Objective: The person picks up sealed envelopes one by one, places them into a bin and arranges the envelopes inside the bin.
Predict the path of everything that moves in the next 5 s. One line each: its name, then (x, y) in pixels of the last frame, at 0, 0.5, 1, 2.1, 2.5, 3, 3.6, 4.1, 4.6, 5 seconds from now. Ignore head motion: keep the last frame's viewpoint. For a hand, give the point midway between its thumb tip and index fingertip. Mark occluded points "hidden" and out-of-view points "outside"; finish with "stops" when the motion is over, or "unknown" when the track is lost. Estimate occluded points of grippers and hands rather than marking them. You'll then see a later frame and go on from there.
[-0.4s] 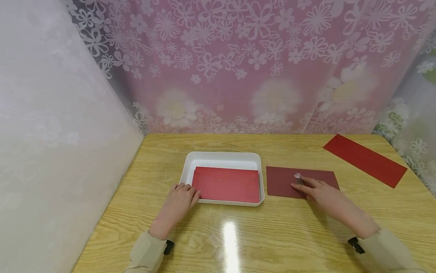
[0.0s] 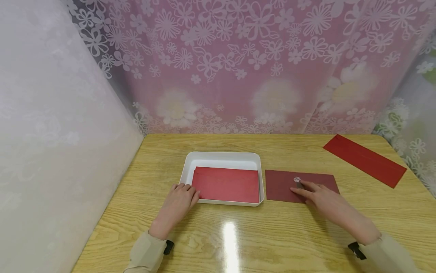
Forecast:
dark maroon envelope with silver emblem: (302, 187) (302, 191) (303, 192) (305, 194) (307, 194) (310, 194) (316, 174) (289, 166) (253, 165) (235, 163)
right hand: (302, 195) (301, 199) (301, 186) (306, 187) (303, 184) (307, 174) (316, 154) (291, 147) (262, 147) (244, 147)

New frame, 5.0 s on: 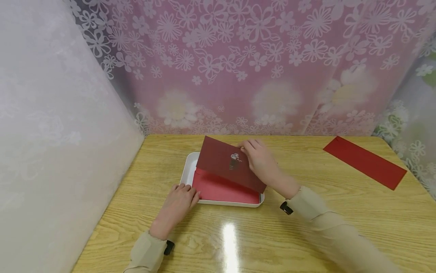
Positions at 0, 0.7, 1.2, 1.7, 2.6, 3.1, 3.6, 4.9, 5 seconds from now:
dark maroon envelope with silver emblem: (236, 164) (227, 182) stops
plain red envelope: (364, 162) (364, 162) (364, 162) (364, 162) (364, 162) (364, 162) (364, 162) (346, 162) (344, 162)
right hand: (244, 148) (235, 167) (240, 172) (252, 164) (308, 156) (340, 156) (357, 161) (341, 165) (339, 165)

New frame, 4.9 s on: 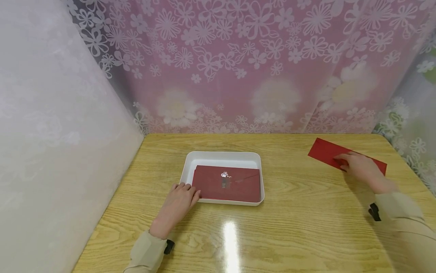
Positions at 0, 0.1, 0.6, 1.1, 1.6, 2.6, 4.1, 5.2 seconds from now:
plain red envelope: (347, 159) (344, 159) (337, 161) (330, 163) (321, 168) (312, 181) (303, 183) (305, 192)
right hand: (341, 162) (339, 163) (333, 166) (327, 169) (318, 174) (309, 187) (301, 189) (306, 185)

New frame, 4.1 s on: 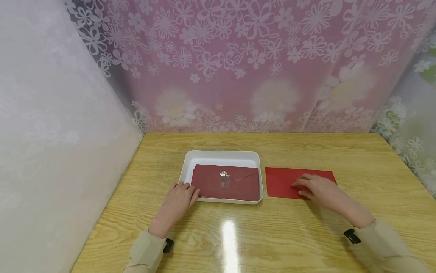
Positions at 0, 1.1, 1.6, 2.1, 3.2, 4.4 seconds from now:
plain red envelope: (301, 184) (304, 192) (303, 188) (310, 186) (266, 160) (225, 183)
right hand: (299, 190) (304, 185) (303, 174) (308, 169) (274, 141) (235, 171)

